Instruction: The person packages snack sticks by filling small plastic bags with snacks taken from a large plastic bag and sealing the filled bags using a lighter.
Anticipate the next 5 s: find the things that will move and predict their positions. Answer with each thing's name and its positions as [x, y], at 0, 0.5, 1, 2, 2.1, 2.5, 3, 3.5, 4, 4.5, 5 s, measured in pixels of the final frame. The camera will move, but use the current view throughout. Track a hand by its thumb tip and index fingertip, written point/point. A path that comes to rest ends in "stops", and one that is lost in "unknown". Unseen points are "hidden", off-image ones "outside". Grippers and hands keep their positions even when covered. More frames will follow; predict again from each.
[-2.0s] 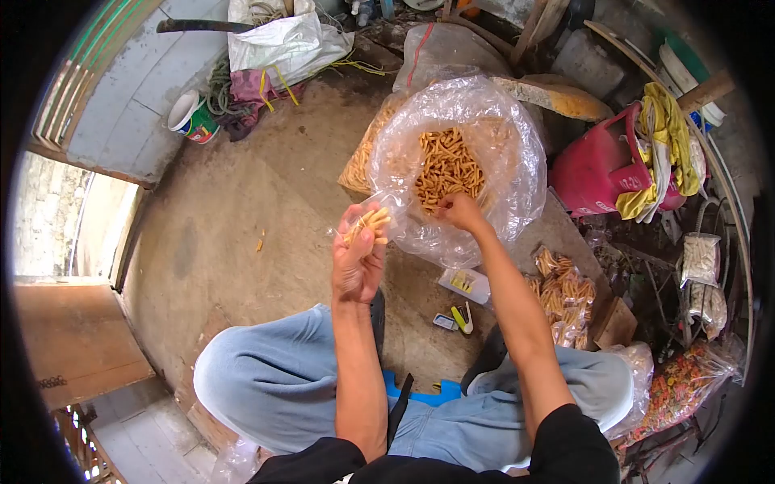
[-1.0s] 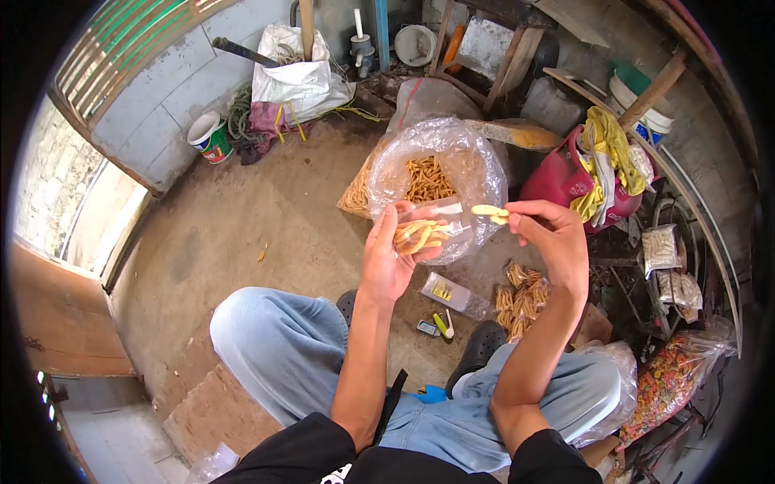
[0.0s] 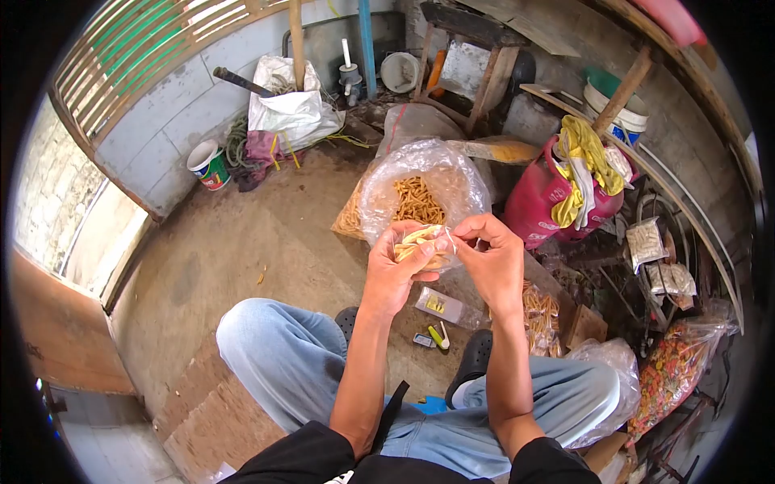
small clear bag of snack sticks: [423, 244] [410, 244] [411, 245] [368, 240] [368, 239] [395, 233] [425, 244] [424, 247] [419, 250] stops
curved yellow snack stick: hidden hidden hidden hidden hidden [448, 193] [451, 218] [444, 222] [427, 231] hidden hidden
left hand: [426, 241]/[419, 226] [421, 241]/[411, 225] [395, 228]/[405, 222] [350, 227]/[363, 224] [354, 227]/[362, 223] [378, 228]/[383, 219] [413, 237]/[416, 221] [421, 243]/[419, 225] [392, 230]/[414, 227] [381, 225]/[409, 226] [384, 225]/[417, 231]
right hand: [449, 238]/[457, 234] [442, 241]/[440, 225] [458, 229]/[453, 209] [414, 232]/[414, 230] [420, 228]/[421, 227] [467, 195]/[461, 194] [475, 228]/[475, 219] [466, 234]/[469, 227] [455, 243]/[454, 233] [443, 252]/[441, 242] [445, 253]/[444, 244]

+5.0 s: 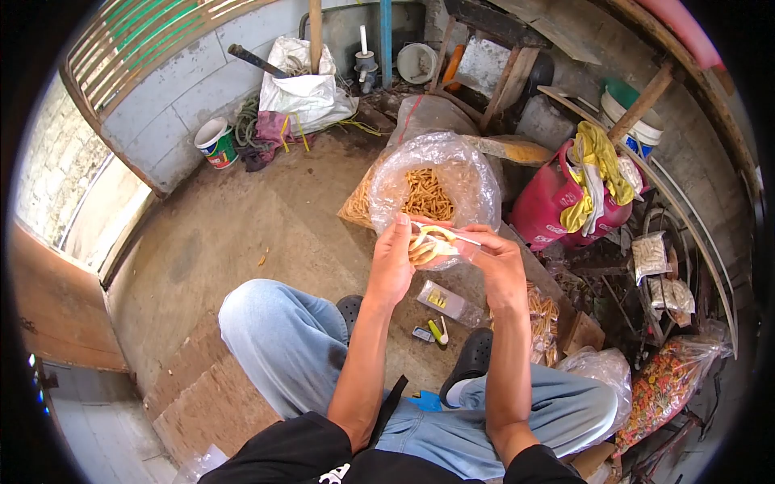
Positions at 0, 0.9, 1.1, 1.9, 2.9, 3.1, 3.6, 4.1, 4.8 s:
small clear bag of snack sticks: [431, 244] [437, 248] [441, 250] [420, 235] [384, 242] [388, 242] [396, 237] [412, 234] [426, 236]
wavy yellow snack stick: hidden hidden hidden hidden hidden hidden [432, 200] [466, 214] [441, 219]
left hand: [398, 214]/[431, 223] [440, 236]/[438, 229] [430, 228]/[439, 234] [415, 234]/[418, 224] [369, 219]/[378, 227] [373, 219]/[380, 226] [377, 219]/[391, 220] [386, 216]/[403, 215] [420, 227]/[418, 215]
right hand: [458, 248]/[458, 238] [456, 239]/[452, 237] [467, 233]/[455, 234] [473, 229]/[467, 221] [412, 217]/[414, 213] [408, 215]/[411, 212] [444, 206]/[442, 204] [495, 220]/[488, 211] [465, 226]/[473, 219]

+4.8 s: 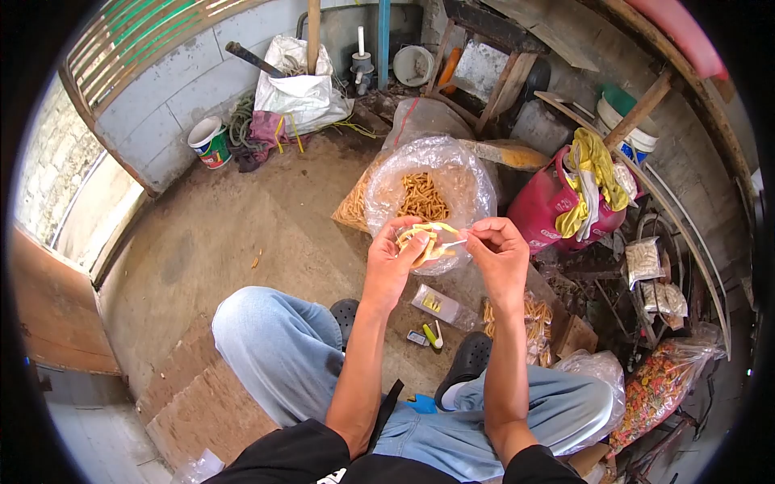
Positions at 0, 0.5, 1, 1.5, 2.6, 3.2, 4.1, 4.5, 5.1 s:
small clear bag of snack sticks: [427, 243] [420, 244] [397, 234] [377, 240] [399, 249] [426, 245] [426, 250] [421, 245] [443, 267]
left hand: [421, 234]/[419, 222] [420, 234]/[416, 222] [384, 225]/[391, 221] [366, 226]/[373, 223] [382, 228]/[396, 230] [400, 226]/[423, 221] [402, 224]/[422, 230] [391, 224]/[410, 225] [443, 255]/[447, 248]
right hand: [467, 233]/[475, 227] [462, 235]/[457, 227] [489, 214]/[477, 211] [427, 231]/[427, 226] [430, 207]/[428, 208] [514, 227]/[510, 225] [467, 235]/[455, 234] [451, 242]/[444, 233] [462, 247]/[460, 240]

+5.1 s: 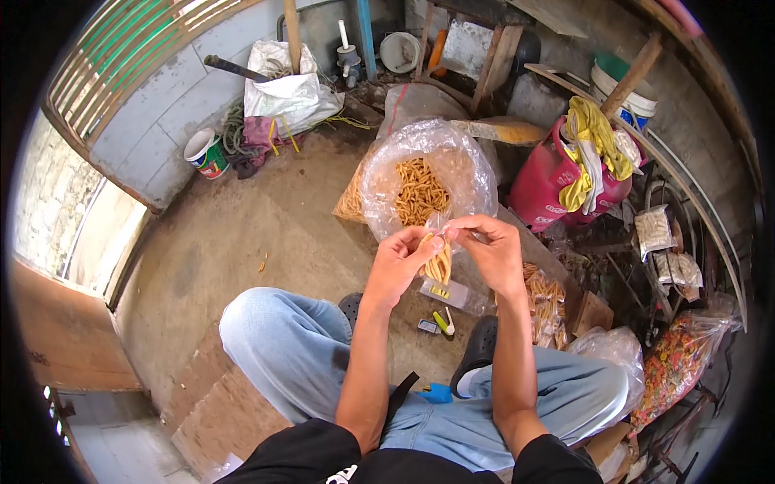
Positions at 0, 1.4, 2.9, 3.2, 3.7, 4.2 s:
small clear bag of snack sticks: [436, 254] [425, 248] [463, 249] [463, 258] [467, 259] [460, 253]
left hand: [435, 242]/[439, 234] [421, 227]/[416, 227] [462, 221]/[467, 220] [468, 230]/[469, 225] [471, 232]/[464, 236] [456, 224]/[446, 240]
right hand: [454, 232]/[451, 225] [438, 220]/[437, 218] [483, 228]/[478, 217] [480, 237]/[480, 224] [487, 235]/[485, 224] [475, 241]/[474, 227]

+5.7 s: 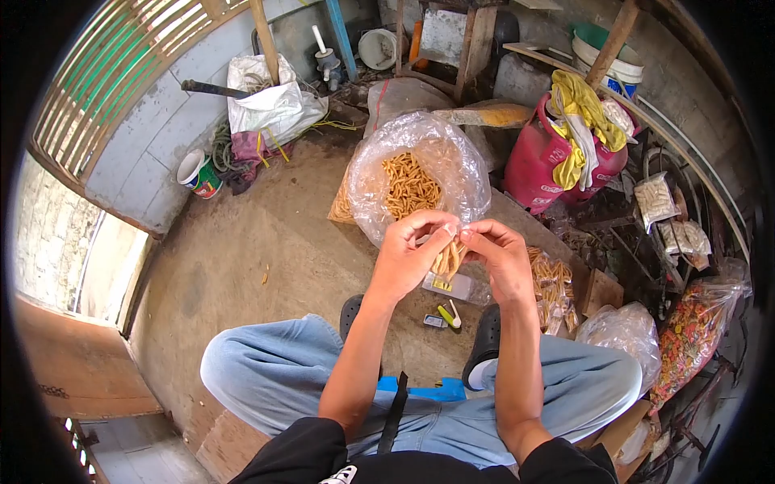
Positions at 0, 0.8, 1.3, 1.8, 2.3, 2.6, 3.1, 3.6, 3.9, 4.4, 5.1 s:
left hand: [454, 234]/[453, 223] [459, 234]/[461, 224] [457, 242]/[461, 237] [461, 240]/[462, 235] [453, 229]/[459, 226] [456, 233]/[458, 232] [458, 235]/[461, 234] [456, 241]/[457, 240] [455, 234]/[455, 233] [439, 237]/[437, 237] [444, 254]/[443, 253]
right hand: [467, 235]/[463, 232] [469, 233]/[470, 232] [466, 241]/[463, 236] [471, 246]/[467, 234] [469, 237]/[465, 230] [472, 233]/[468, 224] [476, 235]/[470, 224] [471, 238]/[467, 235] [466, 234]/[464, 233] [443, 308]/[458, 297] [442, 318]/[455, 303]

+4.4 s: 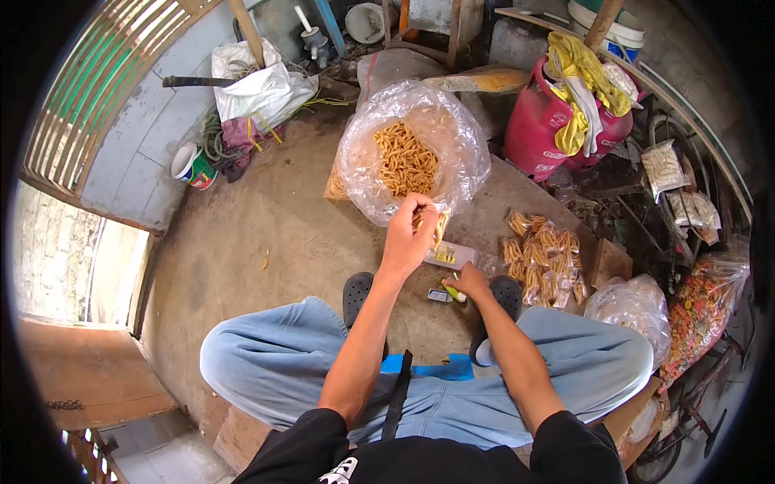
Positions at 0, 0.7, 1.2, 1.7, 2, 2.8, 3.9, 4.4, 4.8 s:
small clear bag of snack sticks: [434, 225] [440, 236] [432, 244] [427, 246] [424, 249] [418, 245] [426, 221] [423, 215] [445, 210]
lime green stapler: [454, 290] [451, 286] [472, 218] [456, 234] [454, 236] [449, 232] [456, 295] stops
left hand: [433, 209]/[432, 210] [440, 227]/[439, 226] [436, 229]/[438, 225] [434, 231]/[430, 225] [433, 232]/[431, 229] [424, 225]/[424, 221] [420, 199]/[431, 189] [423, 199]/[423, 182] [443, 203]/[439, 190]
right hand: [447, 282]/[462, 270] [447, 292]/[459, 276] [476, 204]/[467, 214] [449, 244]/[447, 225] [446, 250]/[445, 233] [442, 236]/[443, 229] [460, 291]/[464, 287] [449, 229]/[446, 231] [438, 218]/[435, 201]

